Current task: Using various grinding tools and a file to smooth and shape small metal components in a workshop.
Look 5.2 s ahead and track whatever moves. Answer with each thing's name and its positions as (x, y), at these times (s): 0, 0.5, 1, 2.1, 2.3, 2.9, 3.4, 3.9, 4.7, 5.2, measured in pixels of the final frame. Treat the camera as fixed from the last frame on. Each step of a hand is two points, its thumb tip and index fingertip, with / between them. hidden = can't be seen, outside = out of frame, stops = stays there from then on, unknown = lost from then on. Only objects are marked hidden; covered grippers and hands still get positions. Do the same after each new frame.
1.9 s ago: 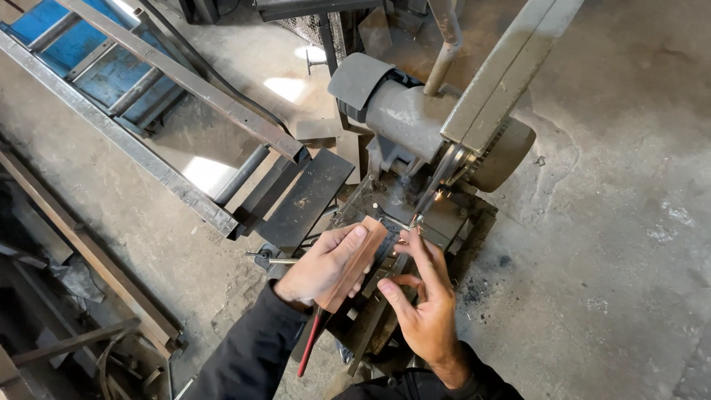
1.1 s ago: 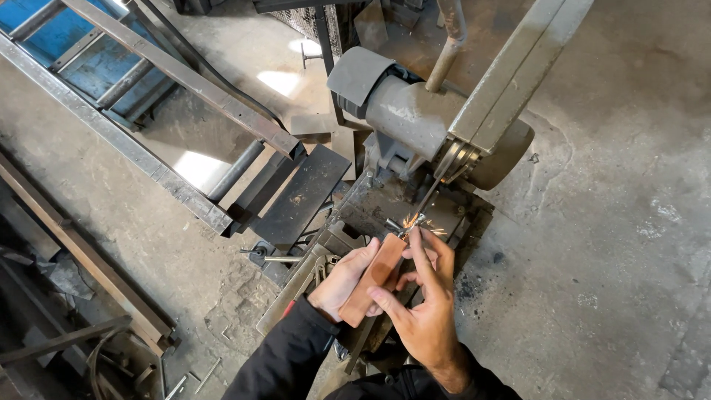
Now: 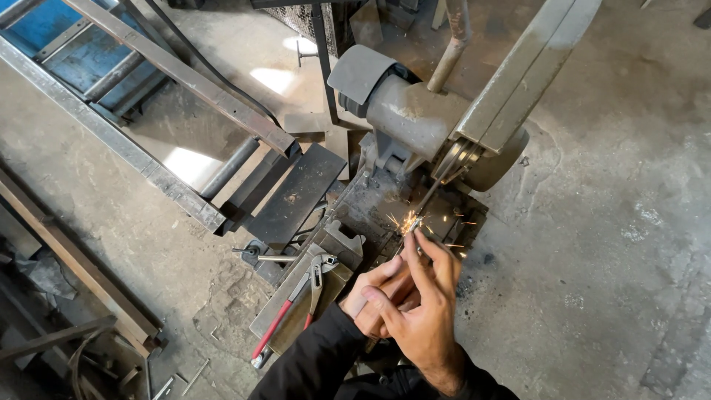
rusty square tube with bent steel rod: (398, 283) (400, 290) (400, 292) (367, 275) (367, 270) (364, 271) (360, 300) (367, 316) (369, 301) (370, 300)
left hand: (397, 261)/(424, 262) (402, 265)/(434, 273) (394, 265)/(415, 281) (382, 253)/(399, 254) (382, 252)/(394, 249) (371, 289)/(351, 271) (372, 318)/(342, 277) (383, 332)/(356, 288) (387, 309)/(367, 268) (390, 310)/(374, 271)
right hand: (367, 290)/(405, 236) (369, 290)/(406, 240) (368, 293)/(406, 241) (352, 305)/(380, 271) (351, 305)/(381, 273) (384, 348)/(409, 307) (390, 365)/(411, 327) (398, 369)/(435, 303) (397, 363)/(428, 311) (395, 364)/(418, 315)

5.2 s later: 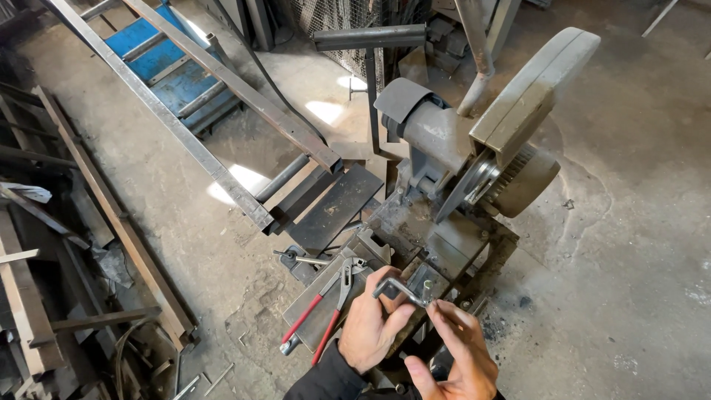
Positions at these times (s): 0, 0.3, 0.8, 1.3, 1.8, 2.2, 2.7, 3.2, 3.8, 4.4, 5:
rusty square tube with bent steel rod: (391, 297) (392, 315) (431, 319) (448, 311) (429, 286) (423, 277) (414, 271) (410, 265) (414, 265) stops
left hand: (409, 310)/(398, 273) (419, 330)/(385, 290) (416, 321)/(422, 293) (438, 325)/(432, 283) (431, 310)/(419, 259) (426, 301)/(418, 251) (420, 291)/(416, 249) (416, 286)/(417, 249) (418, 287)/(415, 248) (415, 287)/(410, 244) (414, 282)/(411, 247)
right hand: (409, 357)/(433, 313) (417, 356)/(446, 303) (450, 322)/(448, 283) (465, 302)/(456, 283) (455, 277)/(446, 257) (455, 269)/(443, 250) (449, 266)/(435, 246) (430, 277)/(429, 246) (423, 294)/(431, 252) (433, 293)/(437, 256) (427, 299)/(432, 282)

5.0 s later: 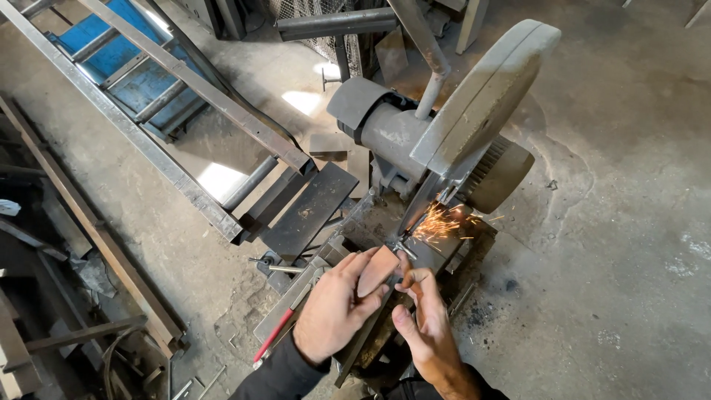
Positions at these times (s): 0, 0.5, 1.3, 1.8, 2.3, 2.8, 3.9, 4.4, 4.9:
rusty square tube with bent steel rod: (379, 270) (396, 274) (391, 279) (381, 274) (383, 274) (399, 273) (406, 308) (399, 294) (396, 291)
left hand: (380, 294)/(377, 255) (389, 298)/(378, 249) (389, 306)/(378, 259) (385, 299)/(381, 259) (386, 300)/(377, 253) (389, 301)/(376, 247) (404, 337)/(396, 296) (398, 324)/(392, 287) (395, 318)/(389, 281)
right hand: (392, 313)/(399, 291) (427, 298)/(413, 288) (420, 284)/(407, 254) (403, 287)/(393, 254) (389, 303)/(402, 256) (408, 309)/(392, 259) (440, 296)/(408, 296) (427, 277)/(417, 261) (423, 271)/(413, 258)

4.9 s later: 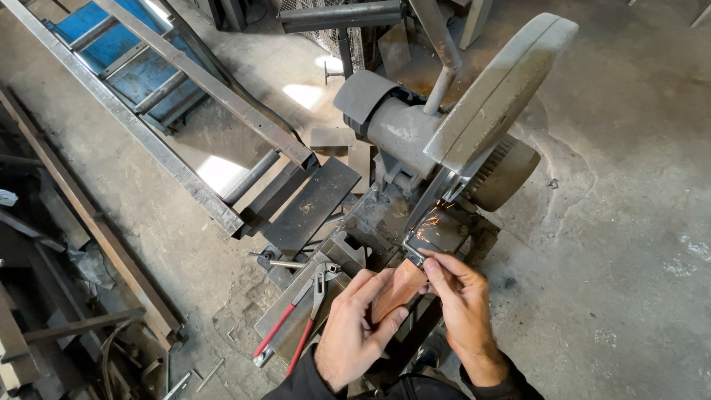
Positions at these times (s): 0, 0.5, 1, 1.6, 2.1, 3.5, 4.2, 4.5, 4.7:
rusty square tube with bent steel rod: (401, 287) (407, 286) (409, 284) (409, 287) (400, 289) (406, 298) (411, 301) (407, 295) (403, 293)
left hand: (400, 315)/(394, 277) (399, 318)/(396, 273) (390, 310)/(394, 272) (398, 320)/(397, 274) (398, 318)/(395, 281) (387, 320)/(402, 295) (417, 327)/(406, 307) (404, 311)/(411, 307) (403, 311)/(403, 297)
right hand: (428, 267)/(418, 254) (429, 272)/(420, 255) (425, 274)/(414, 255) (428, 272)/(420, 257) (424, 270)/(417, 258) (427, 288)/(416, 269) (433, 282)/(426, 264) (427, 273)/(421, 264) (422, 269)/(416, 260)

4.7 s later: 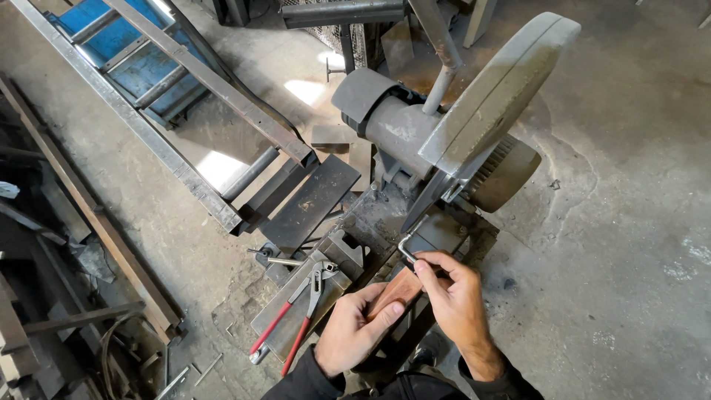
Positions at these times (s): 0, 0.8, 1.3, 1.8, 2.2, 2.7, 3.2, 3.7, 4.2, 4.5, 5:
rusty square tube with bent steel rod: (399, 292) (378, 322) (405, 362) (390, 388) outside outside outside outside outside outside hidden
small steel sleeve nut: (330, 267) (330, 267) (330, 267) (330, 267) (332, 263) (319, 330) outside outside outside hidden hidden
left hand: (398, 310)/(399, 296) (377, 348)/(359, 311) (265, 270)/(260, 260) (269, 247)/(273, 243) (344, 273)/(348, 257) (330, 333)/(340, 320) outside outside outside outside unknown
right hand: (418, 268)/(413, 259) (384, 339)/(372, 306) (395, 361)/(391, 350) (380, 384)/(378, 372) outside/(386, 388) outside outside outside outside outside unknown

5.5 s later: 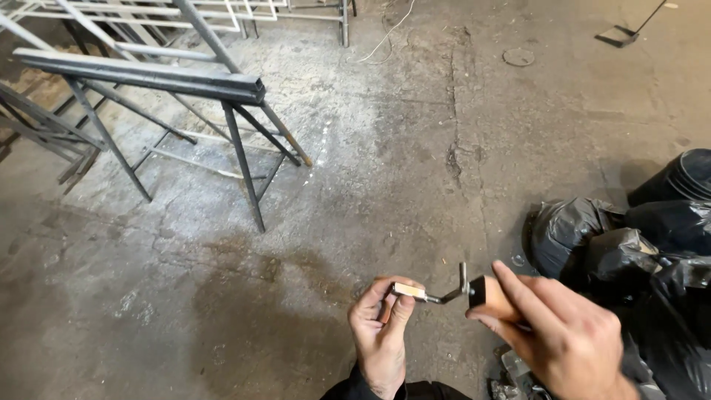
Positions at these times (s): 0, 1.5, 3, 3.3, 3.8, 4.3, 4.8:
rusty square tube with bent steel rod: (494, 299) (487, 292) (462, 275) (413, 364) outside hidden hidden
small steel sleeve nut: (409, 291) (401, 290) (313, 369) outside outside hidden hidden
left hand: (414, 297)/(413, 290) (406, 296)/(404, 284) (320, 395)/(306, 378) outside outside unknown
right hand: (483, 317)/(501, 267) (466, 313)/(488, 264) (450, 300)/(447, 244) (406, 395)/(380, 344) outside unknown

